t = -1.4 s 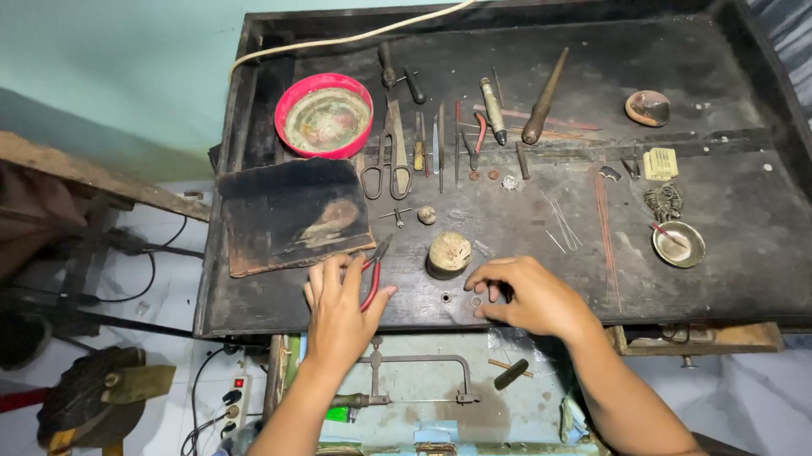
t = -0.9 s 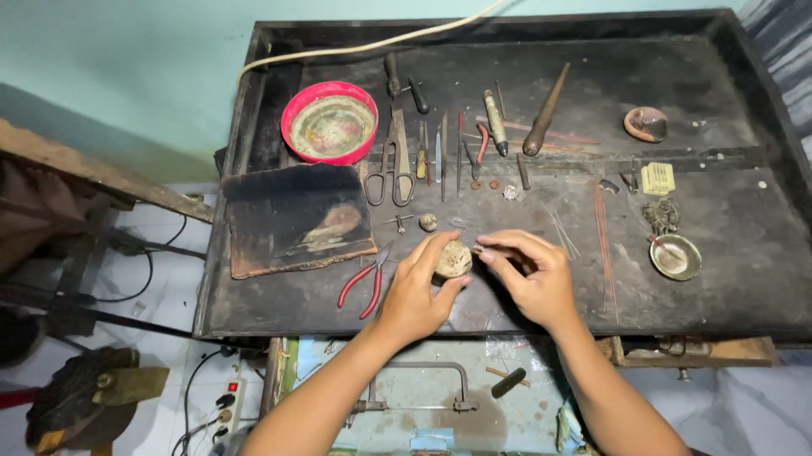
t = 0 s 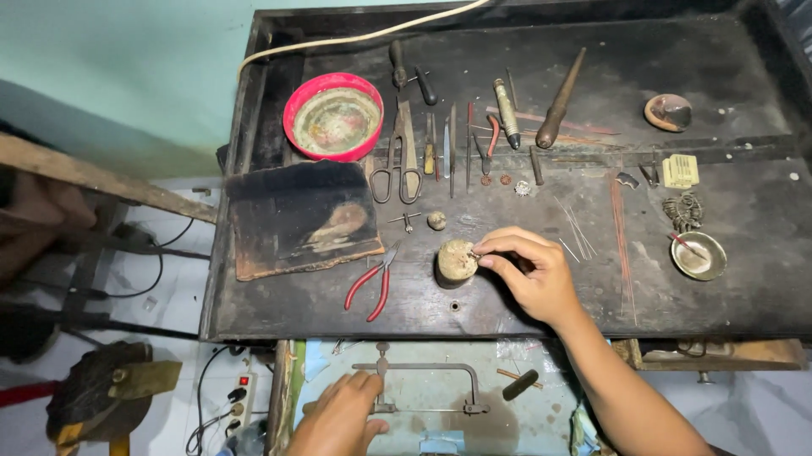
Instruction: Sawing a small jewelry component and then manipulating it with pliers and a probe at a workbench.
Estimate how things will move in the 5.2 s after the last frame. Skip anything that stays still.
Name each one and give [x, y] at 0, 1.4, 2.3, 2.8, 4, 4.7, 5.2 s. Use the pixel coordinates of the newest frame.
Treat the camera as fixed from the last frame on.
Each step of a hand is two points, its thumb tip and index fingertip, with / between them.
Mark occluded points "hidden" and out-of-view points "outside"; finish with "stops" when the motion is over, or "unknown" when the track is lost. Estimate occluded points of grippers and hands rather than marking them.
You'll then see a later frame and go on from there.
jeweler's saw: [412, 386] [437, 260] [432, 279] [433, 277] [430, 274] [431, 279] [424, 286]
left hand: [382, 430]/[380, 397] [450, 330]/[457, 319] [437, 351]/[446, 336] [439, 349]/[447, 331] [442, 343]/[441, 320] [441, 349]/[446, 324] [433, 355]/[444, 339]

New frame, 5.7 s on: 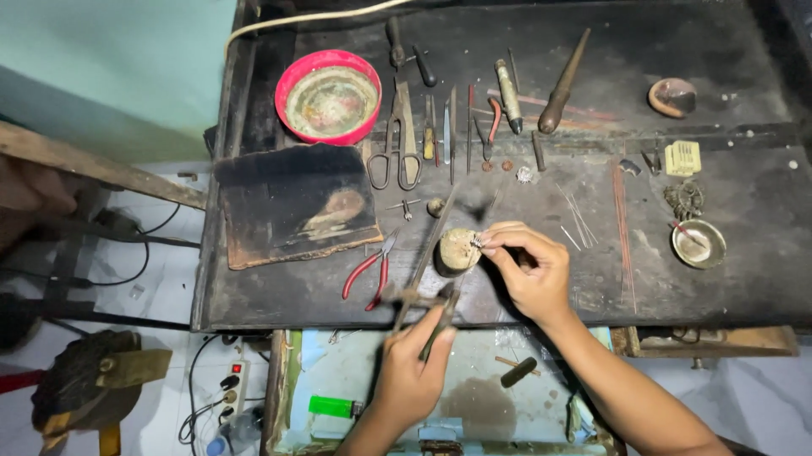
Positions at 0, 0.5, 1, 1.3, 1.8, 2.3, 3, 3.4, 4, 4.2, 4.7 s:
jeweler's saw: [438, 261] [426, 275] [436, 259] [431, 263] [451, 268] [495, 267] [490, 269] [487, 271] [484, 278] [478, 284] [475, 299]
left hand: [448, 331]/[448, 309] [432, 347]/[438, 326] [444, 330]/[437, 303] [437, 338]/[433, 313] [445, 330]/[443, 301] [455, 317]/[455, 285] [450, 325]/[449, 291] [450, 322]/[449, 290] [447, 334]/[445, 299] [442, 342]/[444, 303] [442, 348]/[440, 311]

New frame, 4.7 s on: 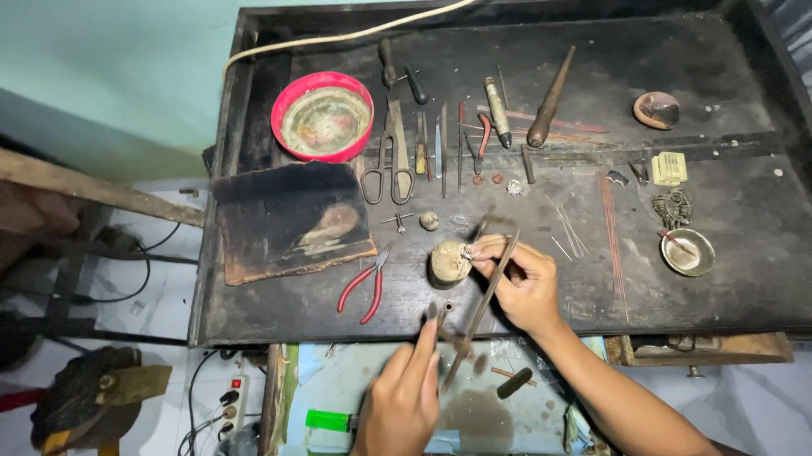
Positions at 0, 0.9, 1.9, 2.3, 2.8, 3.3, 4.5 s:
small metal jewelry piece: [467, 253] [494, 251] [511, 244] [516, 241] [514, 241] [510, 244] [498, 288]
jeweler's saw: [467, 310] [416, 397] [379, 377] [394, 365] [397, 376] stops
left hand: [436, 361]/[433, 324] [367, 449]/[386, 427] [394, 397]/[389, 391] [409, 383]/[389, 389] [383, 305]/[363, 287] [381, 293]/[370, 273] [361, 280]/[367, 279]
right hand: [475, 259]/[476, 260] [506, 262]/[529, 245] [509, 253]/[518, 234] [514, 251]/[517, 233] [518, 249]/[515, 232] [513, 251]/[512, 236] [502, 295]/[498, 277]

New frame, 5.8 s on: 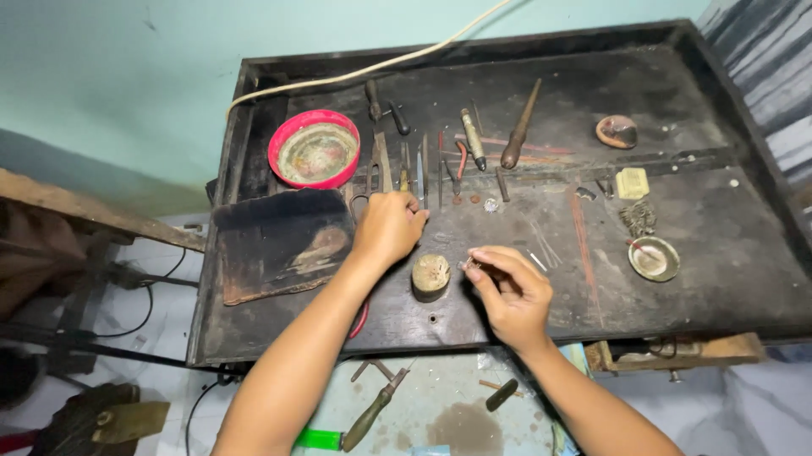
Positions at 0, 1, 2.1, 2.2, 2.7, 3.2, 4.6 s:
small metal jewelry piece: [471, 263] [473, 266] [432, 239] [433, 242] stops
long gray metal file: [425, 170] [441, 174] [404, 223] [396, 225] [359, 215] [362, 220] [427, 154]
left hand: [422, 217]/[416, 218] [445, 113]/[438, 107] [426, 245]/[421, 234] [428, 254]/[429, 248] [404, 227]/[410, 221] [406, 236]/[415, 233] [437, 189]/[426, 192]
right hand: [470, 267]/[474, 254] [467, 272]/[473, 259] [439, 236]/[435, 220] [438, 240]/[435, 225] [434, 248]/[431, 237] [438, 248]/[436, 239] [437, 250]/[439, 238]

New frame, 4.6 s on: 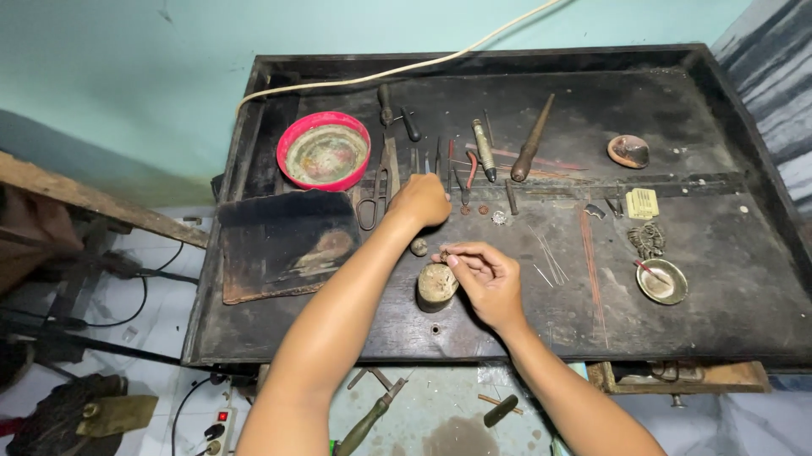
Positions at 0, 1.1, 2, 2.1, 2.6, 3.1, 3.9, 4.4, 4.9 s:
small metal jewelry piece: [443, 255] [464, 243] [457, 245] [456, 248] [442, 256] [441, 258] [434, 257] stops
thin reddish needle file: [417, 161] [420, 156] [410, 190] [408, 196] [393, 249] [387, 232] [381, 222] [386, 224] [391, 222]
left hand: [446, 198]/[434, 200] [418, 193]/[414, 191] [391, 150]/[383, 158] [387, 181]/[383, 184] [412, 246]/[407, 260] [415, 260]/[419, 265] [412, 243]/[420, 245] [415, 243]/[425, 249] [418, 242]/[425, 254]
right hand: [445, 260]/[447, 248] [468, 244]/[468, 237] [459, 249]/[460, 237] [458, 250]/[458, 237] [447, 260]/[446, 250] [446, 262]/[444, 250] [442, 259]/[439, 250] [444, 259]/[441, 250] [443, 259]/[445, 259]

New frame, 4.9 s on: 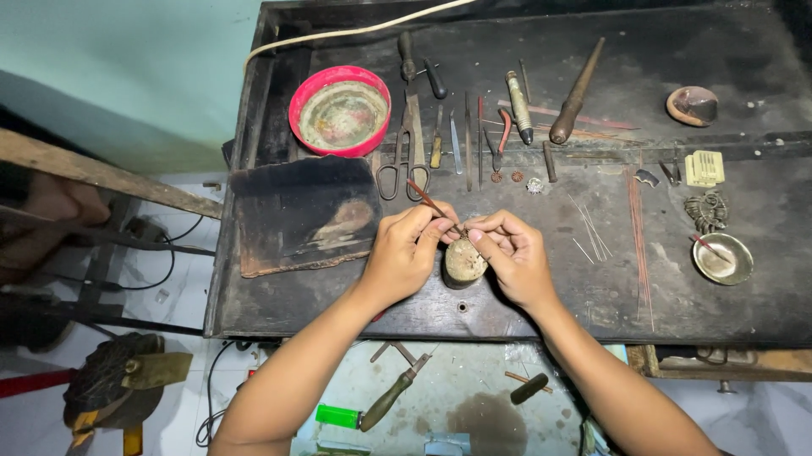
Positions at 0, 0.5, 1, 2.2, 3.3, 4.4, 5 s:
thin reddish needle file: [431, 204] [432, 214] [424, 224] [418, 215] [422, 218] [417, 214] [426, 207]

